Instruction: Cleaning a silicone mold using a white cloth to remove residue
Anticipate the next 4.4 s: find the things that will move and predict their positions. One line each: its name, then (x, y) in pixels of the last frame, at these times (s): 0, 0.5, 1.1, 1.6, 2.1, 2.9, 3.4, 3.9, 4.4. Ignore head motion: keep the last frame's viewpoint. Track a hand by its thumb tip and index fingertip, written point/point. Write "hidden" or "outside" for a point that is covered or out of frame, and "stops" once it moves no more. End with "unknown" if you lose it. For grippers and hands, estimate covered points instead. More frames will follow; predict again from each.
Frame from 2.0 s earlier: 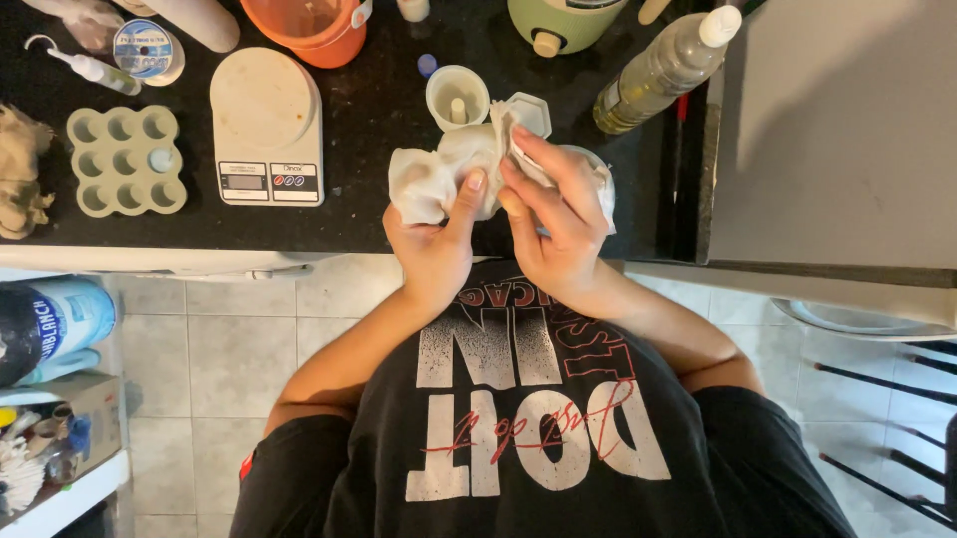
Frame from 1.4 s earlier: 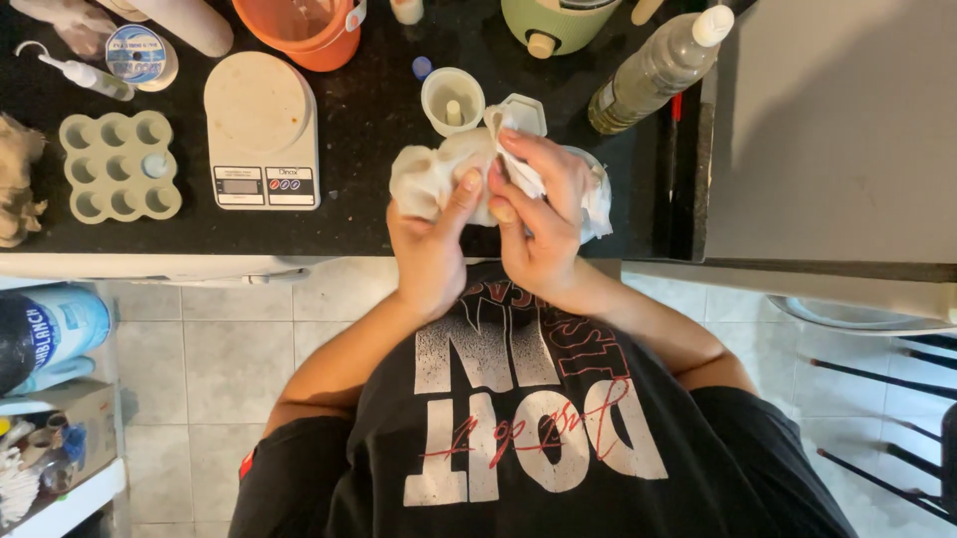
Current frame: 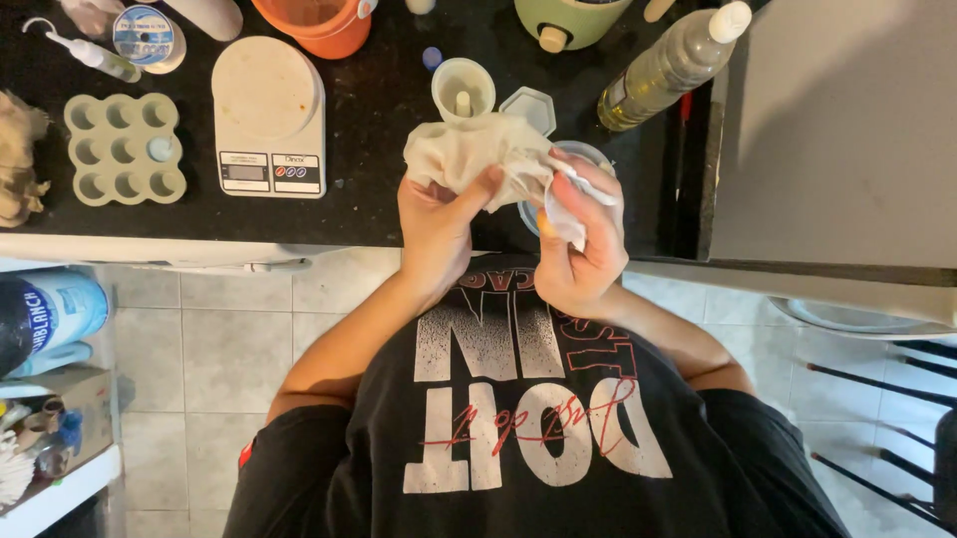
translucent white silicone mold: (478, 157) (492, 172) (481, 173) (469, 164) (467, 156) (484, 165) (482, 171) (462, 171) (475, 166)
crumpled white cloth: (571, 197) (581, 207) (562, 185) (543, 161) (530, 168) (569, 180) (555, 179) (535, 172) (587, 176)
left hand: (507, 170)/(469, 135) (509, 176)/(486, 161) (512, 195)/(494, 166) (496, 176)/(477, 148) (499, 171)/(481, 145) (526, 190)/(503, 157) (516, 191)/(503, 159) (502, 183)/(488, 168) (503, 181)/(485, 175)
right hand: (548, 209)/(563, 173) (567, 229)/(580, 190) (547, 206)/(547, 175) (529, 187)/(520, 153) (511, 185)/(498, 163) (564, 211)/(558, 180) (546, 212)/(535, 183) (519, 193)/(508, 171) (596, 218)/(582, 187)

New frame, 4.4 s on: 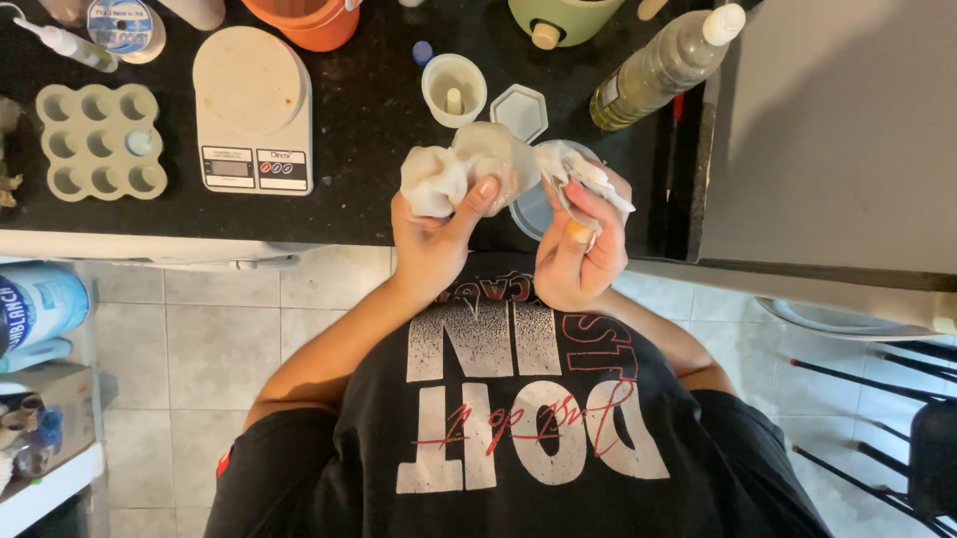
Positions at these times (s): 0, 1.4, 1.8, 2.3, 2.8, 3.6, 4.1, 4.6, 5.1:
translucent white silicone mold: (467, 167) (487, 184) (477, 181) (467, 164) (502, 154) (453, 126) (468, 155) (477, 153) (488, 147)
crumpled white cloth: (580, 179) (570, 187) (541, 198) (558, 168) (567, 137) (561, 197) (561, 197) hidden hidden
left hand: (494, 183)/(476, 177) (510, 196)/(500, 172) (497, 189)/(497, 162) (510, 190)/(485, 176) (512, 169)/(514, 170) (461, 134)/(439, 94) (494, 179)/(463, 134) (504, 169)/(475, 129) (514, 159)/(490, 121)
right hand: (589, 222)/(575, 189) (572, 231)/(556, 193) (530, 228)/(520, 202) (535, 198)/(523, 166) (555, 168)/(538, 144) (552, 212)/(584, 102) (499, 203)/(530, 125) (510, 204)/(531, 128) (512, 205)/(543, 130)

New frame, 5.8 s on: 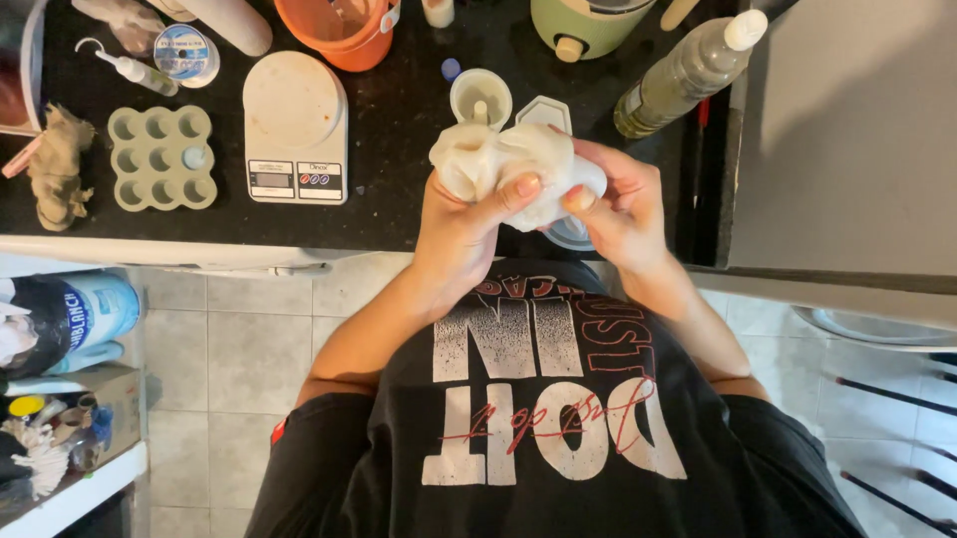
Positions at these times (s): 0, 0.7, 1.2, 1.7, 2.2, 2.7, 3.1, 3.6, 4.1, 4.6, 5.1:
translucent white silicone mold: (516, 170) (532, 168) (531, 166) (526, 176) (523, 184) (470, 147) (411, 161) (410, 192) (406, 202) (429, 158) (448, 166)
left hand: (550, 182)/(519, 139) (529, 164)/(533, 132) (557, 229)/(530, 151) (552, 189)/(521, 151) (538, 219)/(513, 179) (482, 153)/(460, 125) (440, 169)/(428, 145) (425, 195)/(422, 169) (426, 202)/(436, 163) (449, 218)/(433, 148) (463, 140)/(443, 134)
right hand: (563, 194)/(558, 142) (566, 186)/(566, 140) (574, 204)/(586, 110) (591, 198)/(579, 122) (581, 195)/(565, 125) (519, 142)/(518, 77) (441, 184)/(445, 174) (427, 235)/(439, 216) (423, 267)/(419, 245) (468, 197)/(478, 124) (476, 224)/(488, 140)

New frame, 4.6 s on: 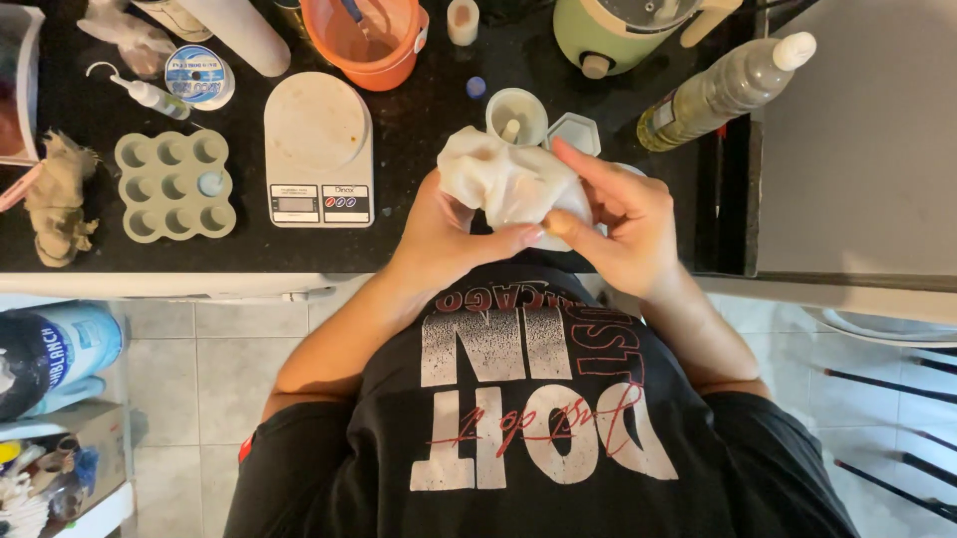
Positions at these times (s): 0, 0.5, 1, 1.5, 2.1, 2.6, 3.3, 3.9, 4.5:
translucent white silicone mold: (514, 184) (537, 192) (597, 199) (615, 176) (632, 174) (639, 204) (636, 187) (632, 184) (659, 150)
left hand: (539, 244)/(521, 174) (555, 166)/(532, 160) (593, 230)/(580, 180) (626, 183)/(596, 153) (643, 177)/(612, 164) (644, 259)/(629, 195) (657, 204)/(627, 179) (657, 240)/(617, 175) (651, 202)/(635, 146)
right hand: (550, 222)/(564, 148) (563, 249)/(584, 166) (632, 187)/(641, 140) (670, 180)/(678, 129) (684, 167)/(698, 112) (687, 166)/(702, 88) (690, 164)/(714, 105) (700, 135)/(703, 89) (723, 163)/(692, 121)

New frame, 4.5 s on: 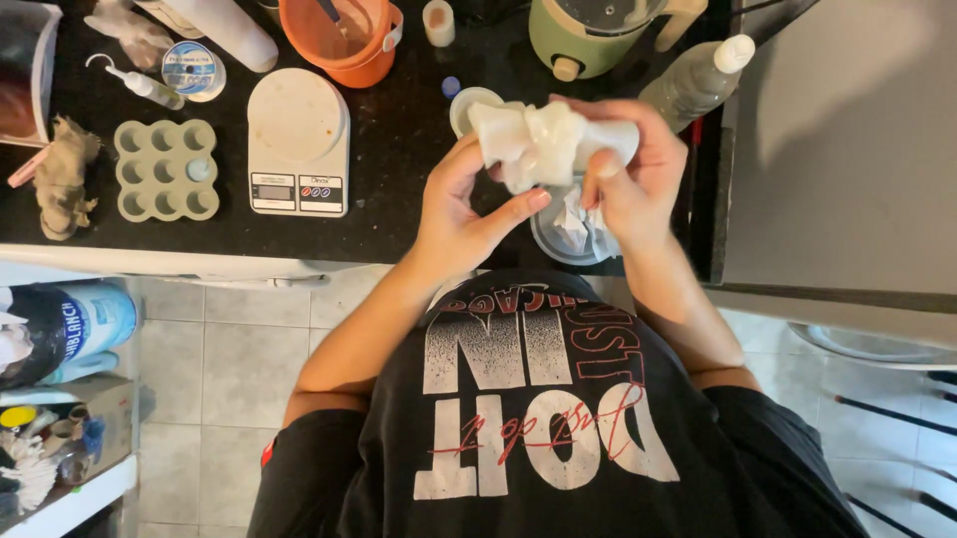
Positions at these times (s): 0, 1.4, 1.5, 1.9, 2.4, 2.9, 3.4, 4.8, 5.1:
translucent white silicone mold: (550, 143) (554, 139) (554, 141) (556, 148) (557, 165) (563, 145) (545, 159) (546, 147) (541, 141)
left hand: (545, 194)/(528, 139) (548, 181)/(535, 166) (533, 155)/(530, 148) (535, 197)/(525, 184) (531, 199)/(517, 161) (526, 193)/(520, 144) (530, 195)/(532, 186) (542, 180)/(534, 175) (547, 160)/(534, 153)
right hand: (601, 157)/(589, 117) (624, 118)/(602, 123) (621, 121)/(599, 132) (605, 121)/(603, 122) (727, 115)/(637, 95) (613, 125)/(611, 101) (598, 100)/(571, 116) (590, 92)/(585, 103) (602, 89)/(600, 97)

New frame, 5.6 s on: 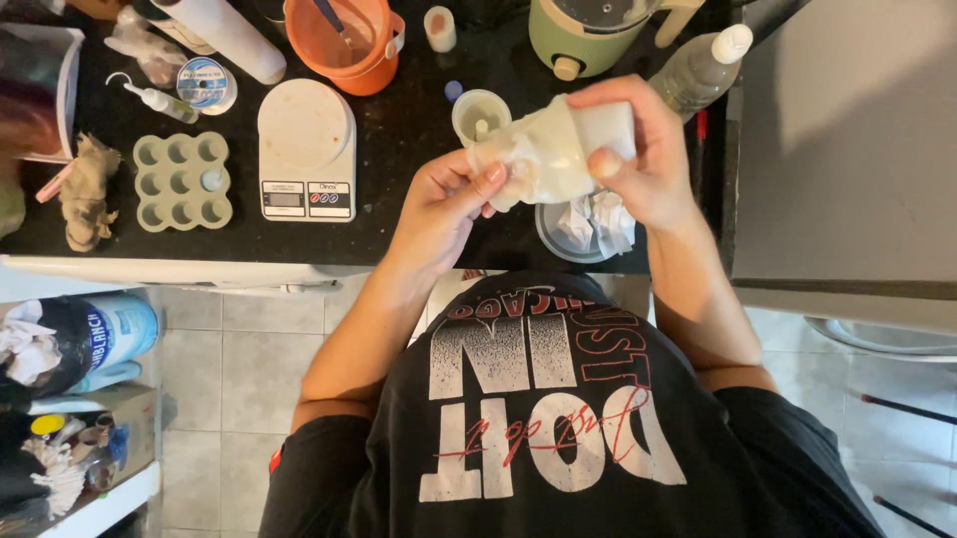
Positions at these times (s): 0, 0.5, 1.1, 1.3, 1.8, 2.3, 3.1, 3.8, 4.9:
translucent white silicone mold: (550, 151) (537, 149) (520, 135) (529, 127) (531, 131) (529, 149) (507, 131) (518, 158) (510, 174)
left hand: (501, 173)/(510, 174) (499, 180)/(488, 183) (482, 148)/(469, 165) (486, 155)/(478, 170) (492, 171)/(490, 190) (451, 146)/(455, 148) (460, 160)/(451, 141) (513, 236)/(462, 167) (523, 234)/(498, 182)
right hand: (601, 164)/(577, 108) (580, 122)/(562, 108) (504, 235)/(510, 137) (525, 250)/(524, 175) (499, 229)/(508, 157) (554, 188)/(580, 103) (534, 222)/(517, 129) (543, 211)/(564, 159) (533, 216)/(539, 132)

